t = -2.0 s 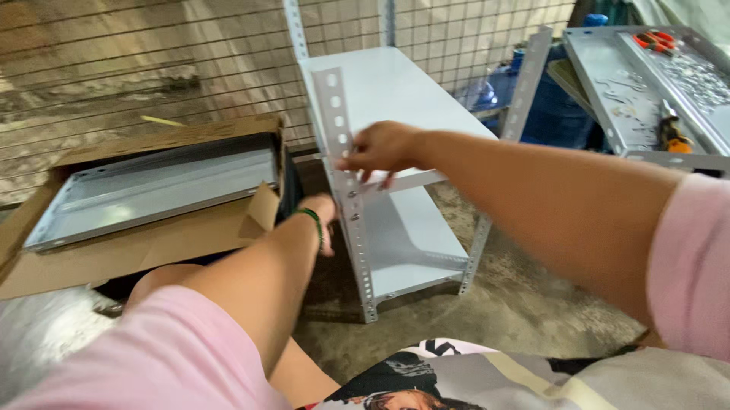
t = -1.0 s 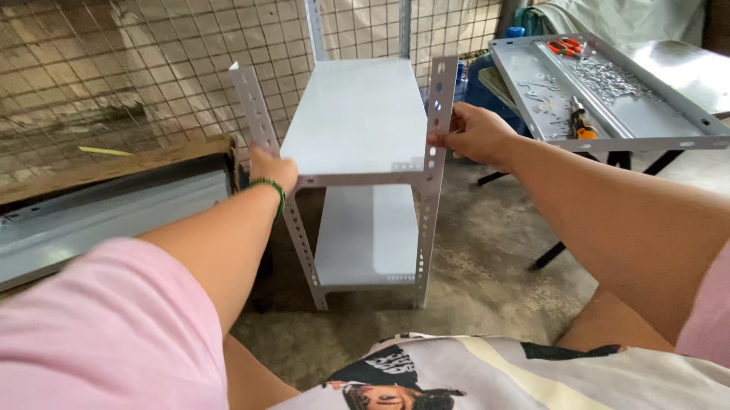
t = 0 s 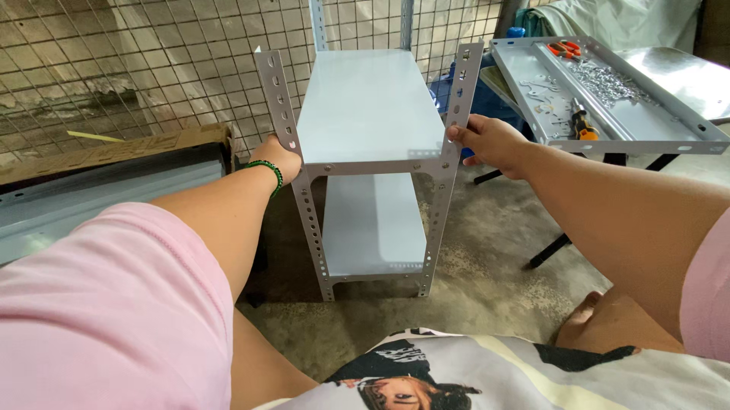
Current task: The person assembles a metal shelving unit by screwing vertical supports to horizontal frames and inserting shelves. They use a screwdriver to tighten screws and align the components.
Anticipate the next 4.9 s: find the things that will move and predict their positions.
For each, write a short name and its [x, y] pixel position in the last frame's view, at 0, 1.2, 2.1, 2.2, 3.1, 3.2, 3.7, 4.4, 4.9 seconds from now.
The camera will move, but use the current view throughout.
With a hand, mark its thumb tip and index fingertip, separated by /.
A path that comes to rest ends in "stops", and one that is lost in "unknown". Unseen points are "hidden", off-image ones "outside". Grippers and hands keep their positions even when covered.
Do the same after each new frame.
white metal shelving unit: [371, 166] [373, 166] [372, 167] [372, 167] [378, 169] [380, 172] [383, 172] [377, 165] [355, 157]
left hand: [296, 155]/[285, 146] [294, 160]/[288, 148] [292, 159]/[285, 151] [293, 160]/[285, 150] [317, 165]/[290, 150] [321, 163]/[296, 149] [322, 154]/[290, 139] [328, 158]/[263, 139] [436, 100]/[384, 79]
right hand: [449, 128]/[444, 135] [449, 127]/[450, 132] [449, 129]/[450, 133] [449, 129]/[449, 135] [462, 135]/[462, 137] [466, 135]/[465, 138] [467, 138]/[470, 144] [440, 145]/[454, 144] [391, 157]/[409, 146]

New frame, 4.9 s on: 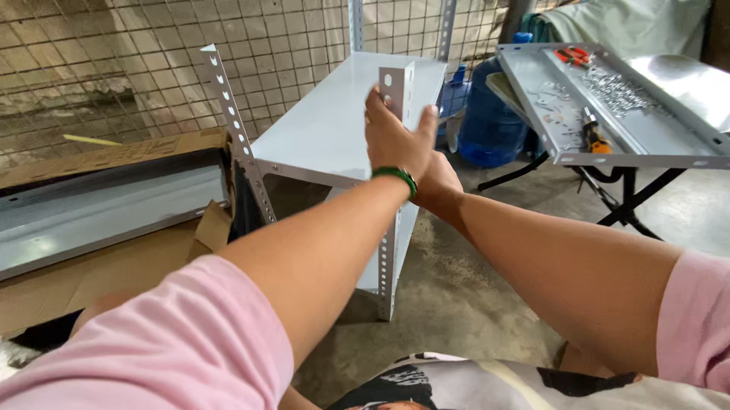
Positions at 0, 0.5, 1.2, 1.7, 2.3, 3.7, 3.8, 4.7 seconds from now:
white metal shelving unit: [348, 165] [352, 162] [356, 168] [344, 168] [347, 165] [348, 164] [347, 162] [356, 147]
left hand: [430, 109]/[377, 87] [422, 120]/[419, 120] [348, 126]/[320, 115] [342, 128]/[317, 119] [345, 122]/[324, 113] [340, 130]/[318, 111] [333, 123]/[305, 99] [207, 126]/[193, 148]
right hand: [385, 165]/[403, 154] [379, 172]/[402, 176] [396, 145]/[396, 149] [377, 153]/[375, 158] [373, 155]/[375, 157] [370, 157]/[372, 158] [365, 157]/[368, 157] [496, 104]/[500, 103]

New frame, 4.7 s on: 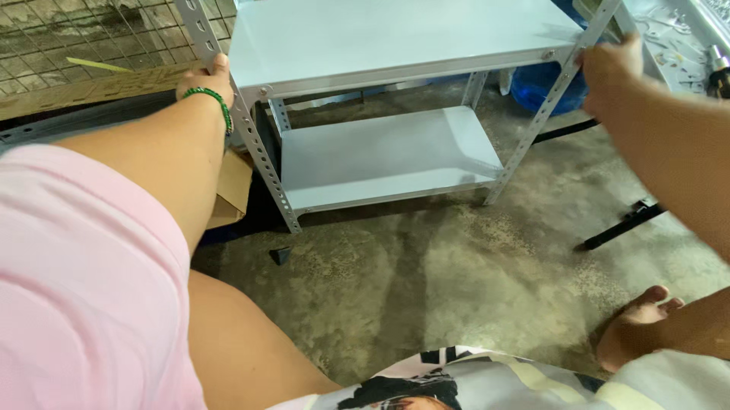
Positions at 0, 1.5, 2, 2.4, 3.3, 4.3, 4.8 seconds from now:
white metal shelving unit: [399, 91] [413, 98] [419, 103] [415, 104] [402, 136] [398, 101] [398, 101]
open cardboard box: [103, 114] [103, 114] [103, 114] [103, 114] [103, 114] [50, 156] [53, 165]
loose metal shelf panel: [80, 131] [80, 131] [80, 131] [80, 131] [80, 131] [63, 138] [74, 157]
left hand: [222, 55]/[207, 83] [253, 106]/[228, 74] [270, 126]/[254, 93] [293, 195]/[294, 174] [297, 224]/[296, 224] [238, 201]/[239, 176] [213, 187]/[211, 200]
right hand: [594, 40]/[597, 40] [471, 115]/[482, 56] [476, 131]/[472, 72] [455, 142]/[465, 79] [346, 219]/[335, 188] [280, 180]/[248, 161] [249, 237]/[242, 233]

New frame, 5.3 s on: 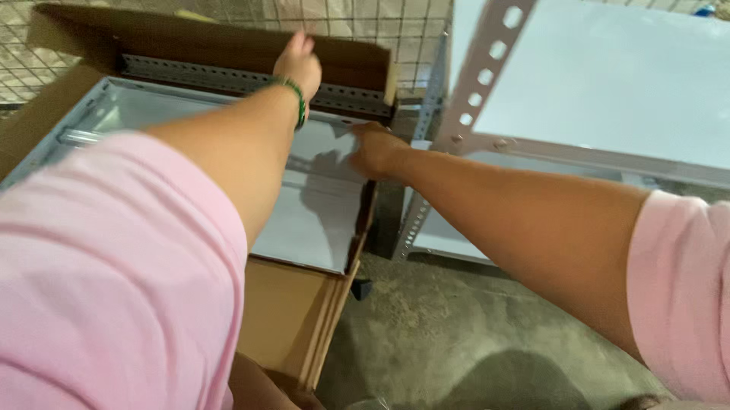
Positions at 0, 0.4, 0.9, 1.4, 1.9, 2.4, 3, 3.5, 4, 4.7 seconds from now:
white metal shelving unit: [582, 137] [582, 137] [582, 137] [582, 137] [582, 137] [582, 137] [670, 148] [724, 172] outside outside
open cardboard box: hidden [207, 180] [39, 136] hidden hidden hidden hidden hidden hidden hidden
slotted metal angle post: [245, 83] [238, 70] [233, 87] [227, 98] [329, 116] outside outside outside outside outside
left hand: [309, 54]/[309, 26] [314, 38]/[321, 28] [294, 54]/[300, 18] [260, 142]/[274, 151] [313, 108]/[318, 111] outside outside outside outside outside
right hand: [353, 155]/[344, 142] [355, 104]/[353, 93] [345, 103]/[343, 99] [322, 125]/[323, 121] [469, 198]/[460, 201] [524, 189]/[525, 164] [584, 59]/[584, 24] [535, 13]/outside [535, 29]/[508, 21] outside/[519, 16]

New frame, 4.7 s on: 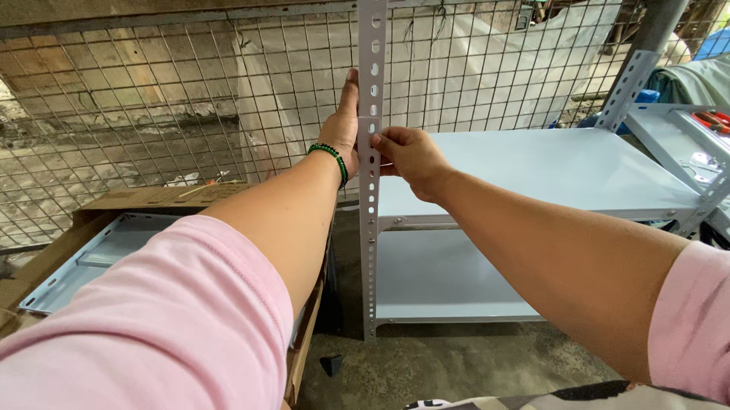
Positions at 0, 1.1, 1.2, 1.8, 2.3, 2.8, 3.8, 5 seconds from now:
slotted metal angle post: [372, 85] [370, 98] [371, 101] [377, 98] [378, 100] [374, 90] [368, 101] [370, 101]
left hand: [348, 74]/[369, 110] [347, 93]/[372, 129] [348, 90]/[373, 127] [357, 108]/[372, 120] [360, 108]/[371, 122] [358, 107]/[368, 122] stops
right hand: [374, 137]/[368, 149] [377, 136]/[372, 143] [377, 135]/[374, 142] [380, 133]/[375, 144] [383, 150]/[384, 141] [382, 157]/[377, 154] [424, 210]/[404, 201] [376, 169]/[366, 167]

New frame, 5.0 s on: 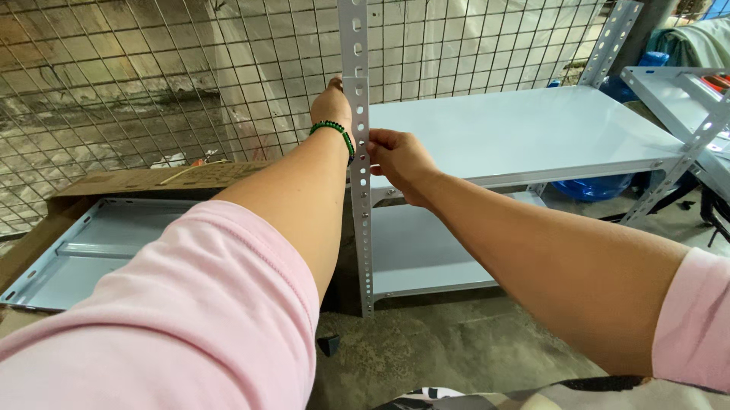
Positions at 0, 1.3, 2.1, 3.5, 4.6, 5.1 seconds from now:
right hand: [366, 145]/[355, 144] [370, 142]/[360, 147] [371, 143]/[364, 154] [374, 138]/[364, 142] [400, 227]/[369, 190] [407, 220]/[375, 188]

